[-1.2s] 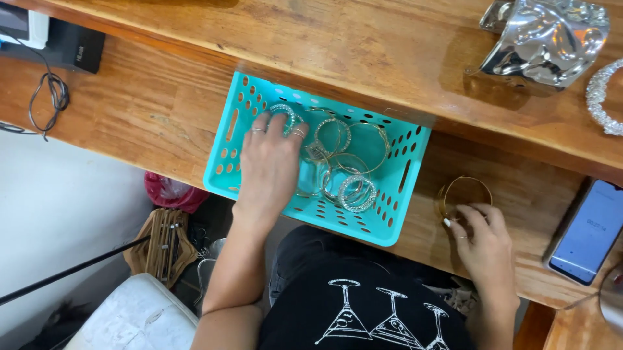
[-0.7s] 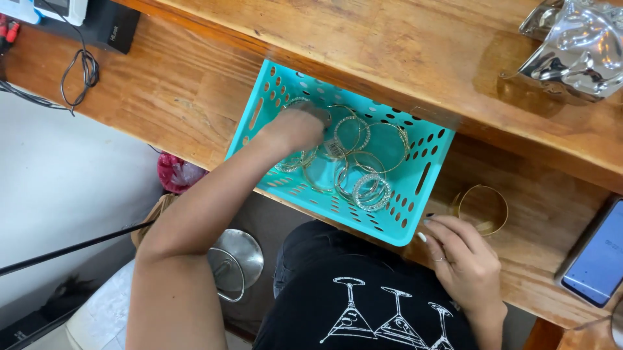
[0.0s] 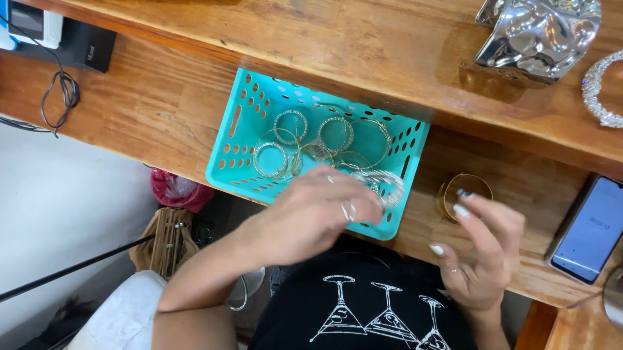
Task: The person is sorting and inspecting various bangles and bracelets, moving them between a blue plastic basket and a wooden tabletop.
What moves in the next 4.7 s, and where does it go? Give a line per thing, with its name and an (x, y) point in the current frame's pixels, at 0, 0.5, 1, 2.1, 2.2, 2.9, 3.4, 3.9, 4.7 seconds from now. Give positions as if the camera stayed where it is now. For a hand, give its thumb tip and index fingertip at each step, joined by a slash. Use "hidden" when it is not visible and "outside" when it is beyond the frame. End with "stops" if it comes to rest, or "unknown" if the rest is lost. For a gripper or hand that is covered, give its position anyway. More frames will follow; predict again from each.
wavy gold cuff bracelet: hidden hidden hidden (335, 149) (365, 181) (508, 180) (479, 145) (485, 150) (485, 150)
rhinestone bracelet: (362, 193) (362, 193) (362, 193) (362, 193) (362, 193) (362, 193) (362, 193) (366, 193) (447, 147)
left hand: (344, 196)/(377, 214) (376, 204)/(385, 175) (354, 183)/(358, 146) (338, 164)/(343, 153) (356, 195)/(363, 181) (385, 199)/(396, 155) (339, 186)/(350, 164) (343, 187)/(349, 198) (335, 191)/(329, 155)

